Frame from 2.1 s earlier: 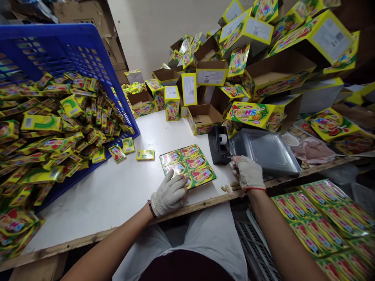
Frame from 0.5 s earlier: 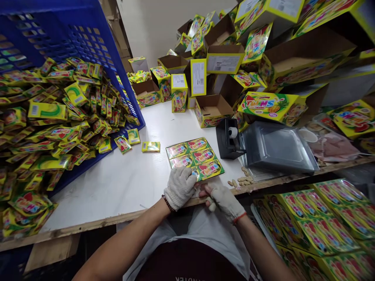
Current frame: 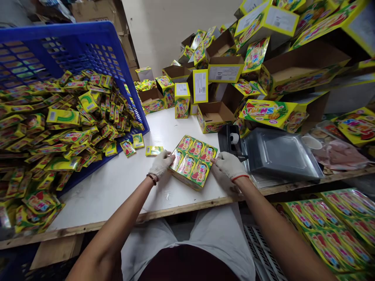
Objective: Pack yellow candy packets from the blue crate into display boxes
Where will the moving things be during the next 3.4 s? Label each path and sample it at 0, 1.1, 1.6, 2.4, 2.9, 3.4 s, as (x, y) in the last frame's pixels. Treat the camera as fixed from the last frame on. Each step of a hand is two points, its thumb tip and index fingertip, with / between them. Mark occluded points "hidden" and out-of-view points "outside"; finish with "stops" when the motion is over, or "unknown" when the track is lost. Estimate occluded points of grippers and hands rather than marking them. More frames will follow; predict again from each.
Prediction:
left hand: (174, 156)/(172, 155) (178, 166)/(171, 164) (179, 180)/(177, 187) (176, 183)/(173, 185) (185, 184)/(187, 189) (183, 184)/(184, 190)
right hand: (210, 160)/(214, 162) (193, 190)/(185, 180) (185, 191)/(179, 177) (188, 195)/(178, 181) (218, 188)/(208, 178) (241, 152)/(243, 155)

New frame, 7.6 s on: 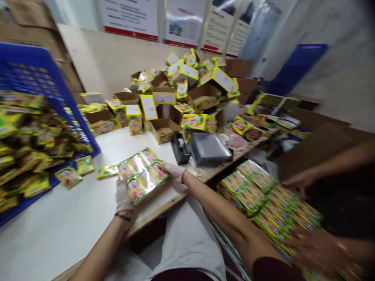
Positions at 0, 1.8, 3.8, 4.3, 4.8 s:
blue plastic crate of candy packets: (35, 133) (35, 133) (35, 133) outside outside
right hand: (153, 166)/(152, 166) (258, 239)/(254, 238) (39, 142)/(2, 118) outside outside

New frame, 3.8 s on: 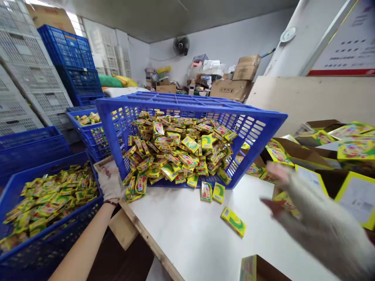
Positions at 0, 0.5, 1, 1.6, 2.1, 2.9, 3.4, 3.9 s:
stack of yellow candy packets: hidden hidden hidden hidden (205, 266) (213, 277) (199, 275) (207, 256)
right hand: (261, 198)/(258, 171) (223, 114)/(230, 107) (228, 114)/(245, 109) outside (212, 268)/(209, 251) outside outside/(202, 277) (211, 253)/(204, 252)

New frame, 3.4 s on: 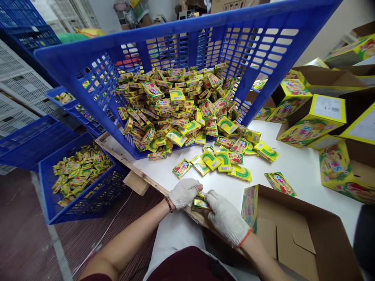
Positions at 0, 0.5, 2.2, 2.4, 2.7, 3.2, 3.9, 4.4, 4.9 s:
open yellow cardboard display box: (296, 234) (296, 234) (296, 234) (296, 234) (296, 234) (296, 234) (296, 234) (300, 235) (300, 242)
stack of yellow candy packets: (201, 203) (205, 191) (214, 189) (216, 189) (215, 199) (211, 198) (209, 200) (297, 247) (274, 244)
left hand: (199, 185)/(200, 186) (193, 181)/(191, 188) unknown
right hand: (212, 209)/(204, 204) (208, 189)/(203, 189) (217, 200)/(217, 190) (215, 200)/(214, 188) (209, 206)/(232, 187) (205, 215)/(226, 187) (203, 212)/(211, 187) (300, 244)/(282, 234) (272, 243)/(257, 224)

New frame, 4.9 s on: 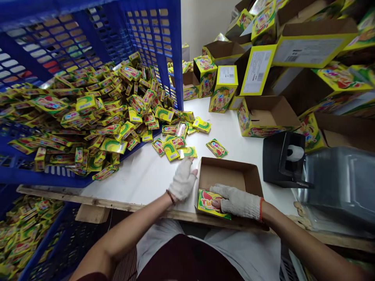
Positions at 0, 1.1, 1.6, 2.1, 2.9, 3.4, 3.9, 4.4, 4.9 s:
stack of yellow candy packets: (213, 203) (223, 208) (223, 210) (226, 213) (212, 202) stops
small stack of yellow candy packets: hidden (245, 211) (236, 208) stops
bunch of yellow candy packets: hidden hidden hidden hidden (198, 145) (214, 139) (239, 131) (227, 134) (210, 140)
left hand: (195, 171)/(194, 160) (229, 200)/(221, 202) (227, 201)/(220, 202) (231, 203)/(225, 201) (199, 161)/(187, 130) (185, 139)/(182, 141) (215, 146)/(221, 144) (215, 139)/(213, 134) (193, 134)/(192, 132)
right hand: (212, 203)/(206, 191) (244, 203)/(236, 197) (215, 199)/(225, 197) unknown

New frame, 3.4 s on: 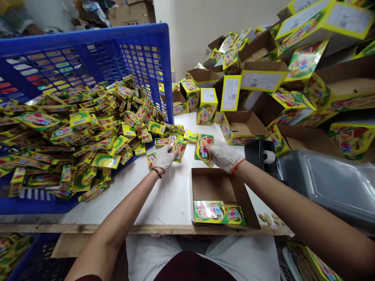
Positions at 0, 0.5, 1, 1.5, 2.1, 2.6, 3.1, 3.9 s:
bunch of yellow candy packets: (204, 148) (224, 140) (214, 143) (200, 150) (187, 157) (187, 159) (187, 154) (203, 194)
left hand: (178, 150)/(176, 152) (206, 155)/(210, 153) (205, 149)/(203, 145) (185, 145)/(184, 144) (177, 149)/(177, 149) (182, 145)/(182, 144) (179, 143)/(180, 140) (218, 242)/(218, 224)
right hand: (197, 142)/(200, 142) (221, 138)/(222, 138) (214, 136)/(211, 135) unknown

